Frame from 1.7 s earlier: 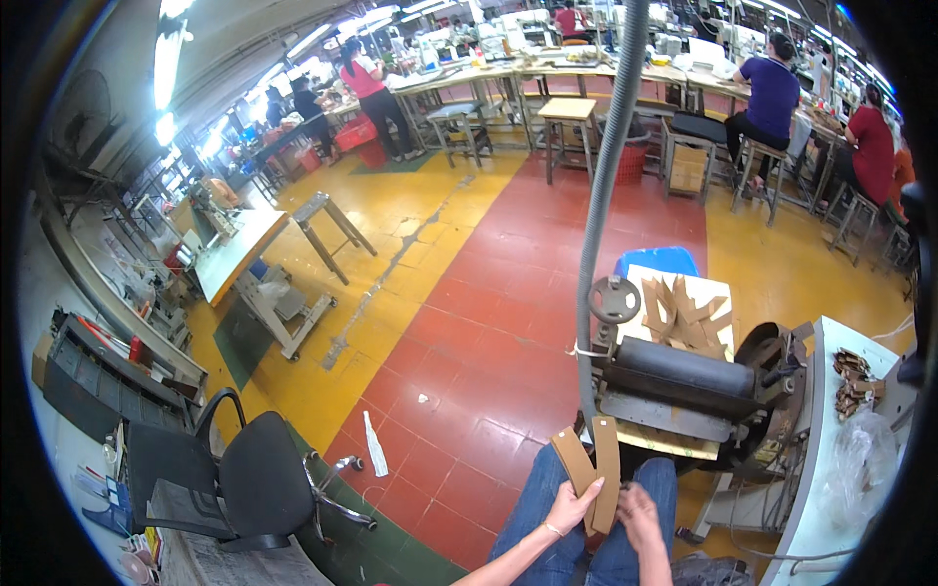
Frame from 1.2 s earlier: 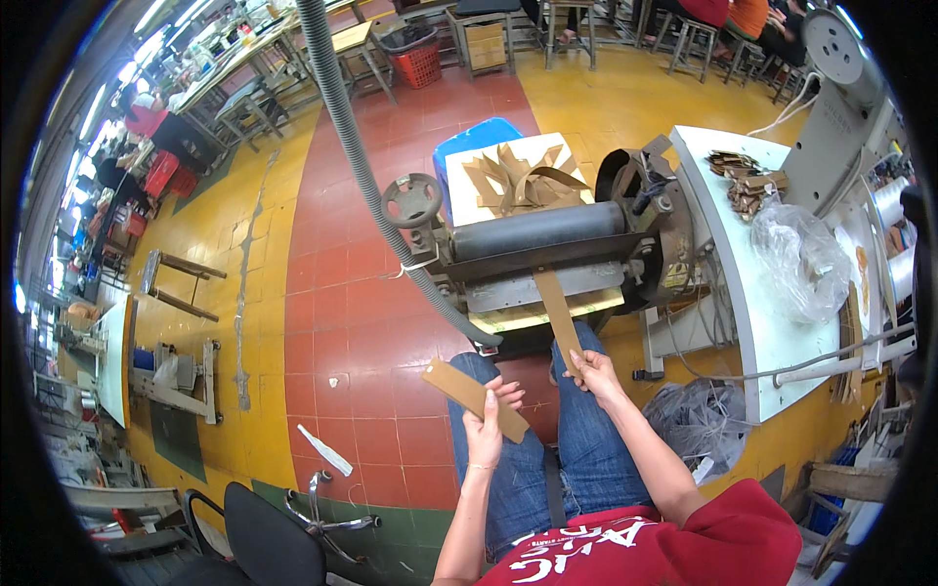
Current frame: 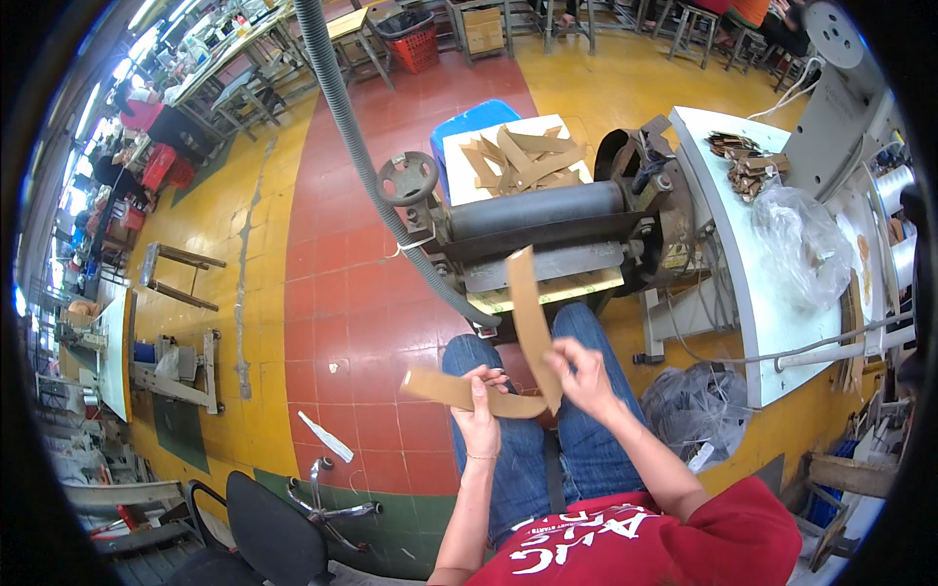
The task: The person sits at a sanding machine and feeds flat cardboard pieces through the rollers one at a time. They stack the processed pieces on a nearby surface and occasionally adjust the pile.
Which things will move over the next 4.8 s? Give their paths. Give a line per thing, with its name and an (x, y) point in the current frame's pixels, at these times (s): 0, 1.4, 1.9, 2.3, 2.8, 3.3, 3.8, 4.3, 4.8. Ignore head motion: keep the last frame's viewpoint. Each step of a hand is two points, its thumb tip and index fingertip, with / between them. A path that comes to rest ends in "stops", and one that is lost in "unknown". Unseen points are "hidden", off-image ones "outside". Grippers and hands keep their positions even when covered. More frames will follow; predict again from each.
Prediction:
brown cardboard strip: (472, 396) (519, 363) (560, 300) (547, 304) (556, 294) (556, 257) hidden hidden hidden
left hand: (478, 379)/(486, 369) (556, 391)/(564, 342) (503, 405)/(501, 394) (504, 392)/(501, 381) (506, 392)/(502, 381) (504, 391)/(500, 381) (528, 420)/(517, 402) (472, 417)/(475, 416) (345, 486)/(341, 481)
right hand: (548, 358)/(553, 347) (556, 401)/(552, 395) (562, 346)/(562, 360) (561, 338)/(561, 352) (566, 328)/(565, 337) (570, 298)/(560, 308) (537, 373)/(518, 377) (475, 385)/(459, 394) (376, 419)/(389, 416)

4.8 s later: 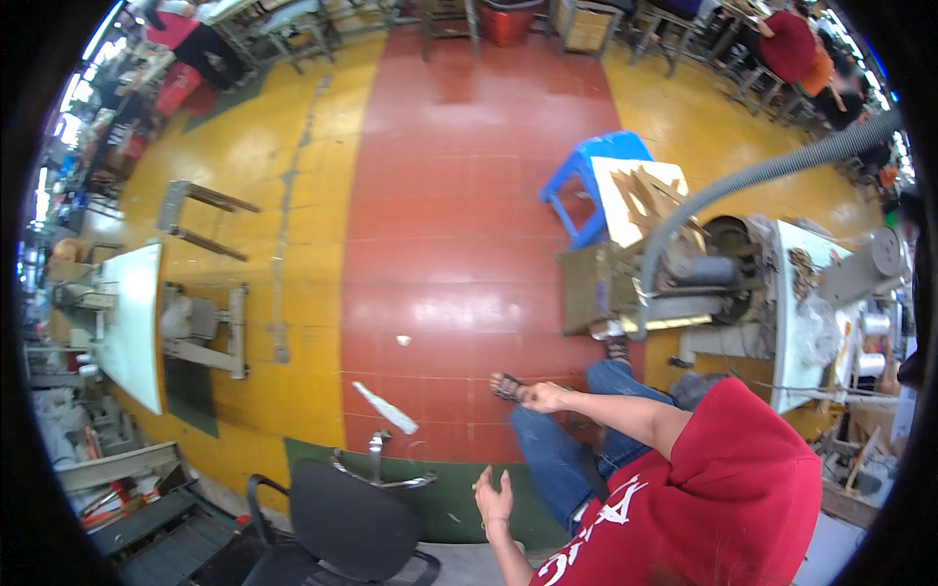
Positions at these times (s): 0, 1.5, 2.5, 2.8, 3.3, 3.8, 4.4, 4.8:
stack of brown cardboard strips: hidden hidden (667, 155) (639, 131) (663, 147) (658, 154) (656, 126) (649, 128)
brown cardboard strip: hidden hidden (696, 207) (696, 207) (696, 207) (696, 207) (696, 207) (677, 222)
left hand: (506, 473)/(487, 468) (454, 58)/(460, 54) (659, 159)/(680, 176) (656, 148)/(644, 158) (680, 150)/(663, 161) (671, 148)/(657, 162) (652, 122)/(641, 134) (653, 137)/(647, 143)
right hand: (522, 409)/(526, 404) (590, 166)/(591, 176) (682, 164)/(682, 180) (641, 234)/(623, 244) (665, 161)/(669, 172) (659, 161)/(655, 156) (669, 131)/(659, 132) (650, 248)/(641, 244)

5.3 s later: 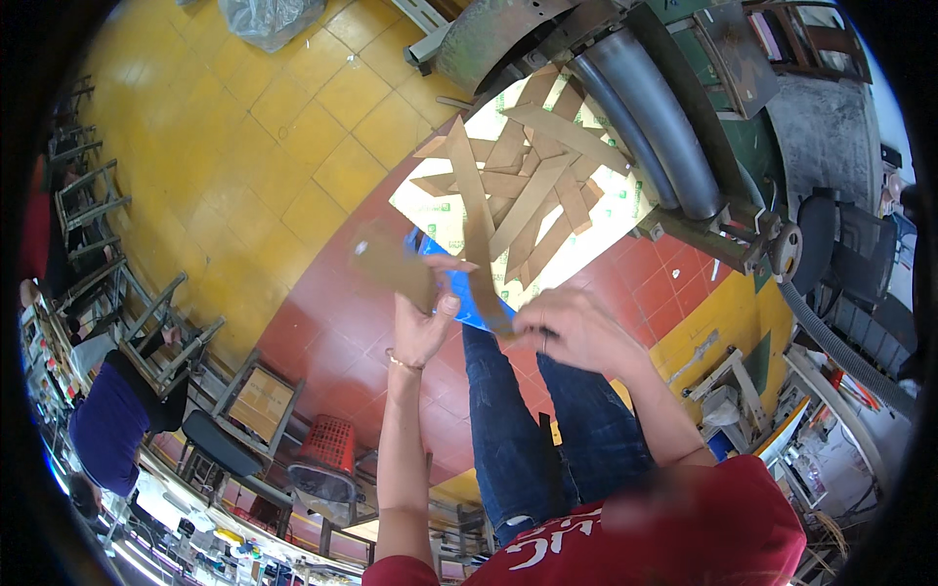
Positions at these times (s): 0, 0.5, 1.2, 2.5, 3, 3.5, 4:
stack of brown cardboard strips: (399, 271) (465, 316) (458, 316) (451, 333) (443, 326) (441, 329) (431, 325)
brown cardboard strip: (525, 205) (525, 205) (525, 205) (492, 230) (483, 234) (466, 236) hidden
left hand: (454, 294)/(454, 268) (495, 320)/(500, 301) (462, 296)/(478, 303) (448, 306)/(456, 310) (422, 306)/(450, 301) (419, 310)/(447, 298) (422, 301)/(432, 296)
right hand: (527, 332)/(535, 324) (476, 202)/(489, 173) (527, 133)/(535, 109) (534, 234)/(516, 219) (526, 236)/(510, 218) (512, 240)/(494, 217) (477, 227)/(469, 221)

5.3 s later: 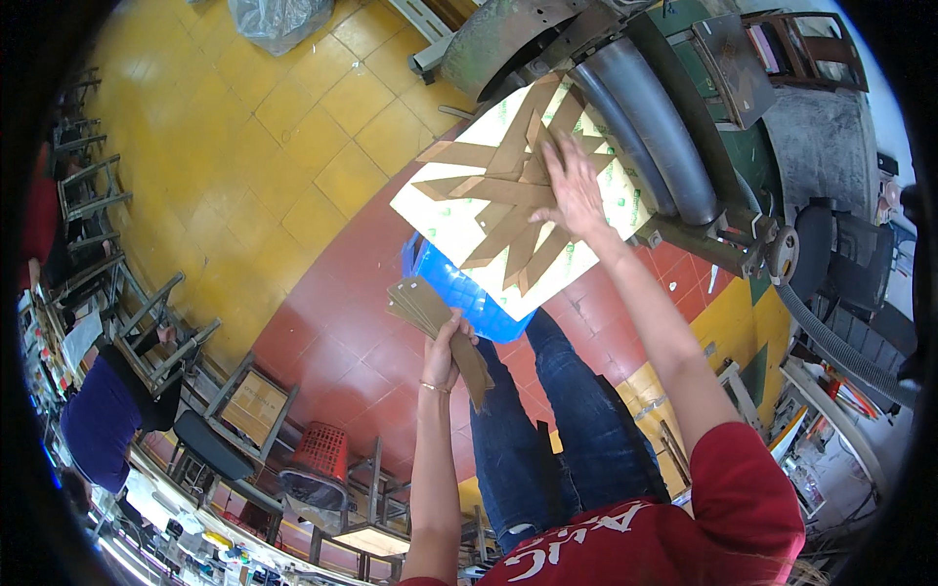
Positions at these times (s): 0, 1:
stack of brown cardboard strips: (444, 333) (518, 278)
loose pile of brown cardboard strips: (519, 188) (494, 216)
left hand: (460, 316)/(462, 313) (515, 253)/(513, 260)
right hand: (538, 214)/(545, 146) (544, 264)/(547, 203)

